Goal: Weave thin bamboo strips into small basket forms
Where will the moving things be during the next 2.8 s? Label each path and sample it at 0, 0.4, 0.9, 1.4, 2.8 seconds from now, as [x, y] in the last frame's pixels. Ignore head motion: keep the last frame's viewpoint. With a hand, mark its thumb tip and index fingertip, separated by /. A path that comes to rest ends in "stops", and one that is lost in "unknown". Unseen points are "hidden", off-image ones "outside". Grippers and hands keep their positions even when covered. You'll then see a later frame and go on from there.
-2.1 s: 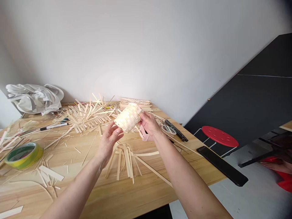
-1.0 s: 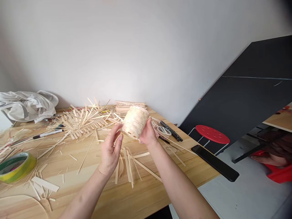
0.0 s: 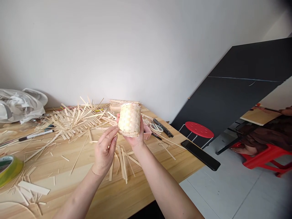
small woven bamboo cup with pink rim: [130, 119] [131, 120] [128, 120] [126, 123] [117, 125]
left hand: [116, 137]/[121, 129] [116, 137]/[118, 128] [116, 133]/[119, 125] [114, 130]/[114, 123] [106, 125]/[114, 119]
right hand: [139, 114]/[124, 110] [137, 116]/[124, 112] [134, 115]/[123, 112] [134, 118]/[125, 114] [114, 142]/[134, 115]

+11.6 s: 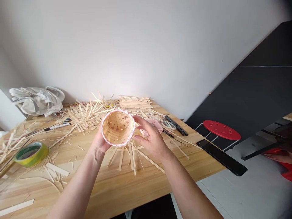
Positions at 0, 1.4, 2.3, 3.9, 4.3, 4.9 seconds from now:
small woven bamboo cup with pink rim: [118, 127] [116, 119] [118, 120] [127, 122] [129, 125] [129, 125]
unfinished bamboo basket frame with loose spokes: [127, 153] [127, 153] [127, 153] [127, 153] [127, 153] [125, 145]
left hand: [105, 114]/[117, 117] [109, 116]/[116, 115] [111, 117]/[116, 114] [119, 139]/[124, 137] unknown
right hand: [132, 135]/[132, 115] [125, 125]/[123, 112] [123, 128]/[122, 111] [126, 127]/[131, 118] [133, 134]/[134, 133] [138, 142]/[130, 138]

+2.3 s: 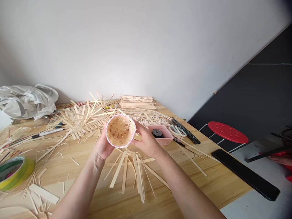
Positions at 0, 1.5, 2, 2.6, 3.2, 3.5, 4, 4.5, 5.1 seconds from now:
small woven bamboo cup with pink rim: [121, 131] [130, 130] [134, 134] stops
unfinished bamboo basket frame with loose spokes: [130, 163] [130, 163] [130, 163] [130, 166] [133, 174] [126, 167] [127, 170] [126, 169] [124, 171]
left hand: [111, 125]/[117, 121] [121, 153]/[128, 149] unknown
right hand: [126, 141]/[125, 119] [129, 135]/[134, 123] [139, 145]/[139, 142] [150, 168]/[139, 163] [157, 188]/[146, 178] [152, 185]/[140, 171] [136, 172]/[130, 154] [132, 170]/[127, 154] [129, 168]/[125, 153]

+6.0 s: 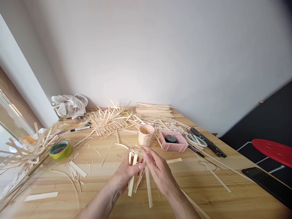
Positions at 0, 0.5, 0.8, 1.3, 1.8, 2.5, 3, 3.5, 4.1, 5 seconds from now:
unfinished bamboo basket frame with loose spokes: [138, 161] [139, 158] [138, 157] [139, 157] [138, 158] [138, 158] [135, 160] [122, 157] [126, 164] [123, 160]
long thin bamboo strip: [183, 192] [183, 192] [183, 192] [183, 192] [183, 192] [183, 192] [183, 192] [183, 192] [183, 192] [167, 176]
left hand: [144, 163]/[140, 148] [145, 162]/[140, 143] [142, 159]/[139, 142] [146, 159]/[143, 146] [139, 155]/[142, 149] [144, 167]/[138, 144] [143, 171]/[134, 146] [127, 160]/[124, 151] [126, 162]/[127, 154] [124, 158]/[127, 151]
right hand: [144, 152]/[140, 145] [147, 150]/[143, 141] [147, 150]/[143, 141] [147, 151]/[144, 141] [148, 153]/[146, 139] [147, 164]/[146, 143] [145, 165]/[144, 142] [148, 165]/[145, 151] [130, 168]/[132, 147] [149, 162]/[144, 165]

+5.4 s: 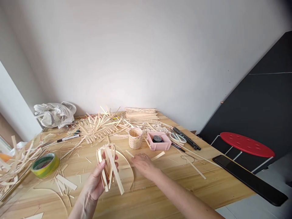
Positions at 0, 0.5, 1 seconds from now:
long thin bamboo strip: [154, 175] [157, 175] [161, 164]
left hand: [106, 159]/[109, 147] [107, 158]/[107, 147] [108, 152]/[107, 145]
right hand: [139, 162]/[134, 166] [140, 165]/[134, 168] [136, 151]/[133, 153]

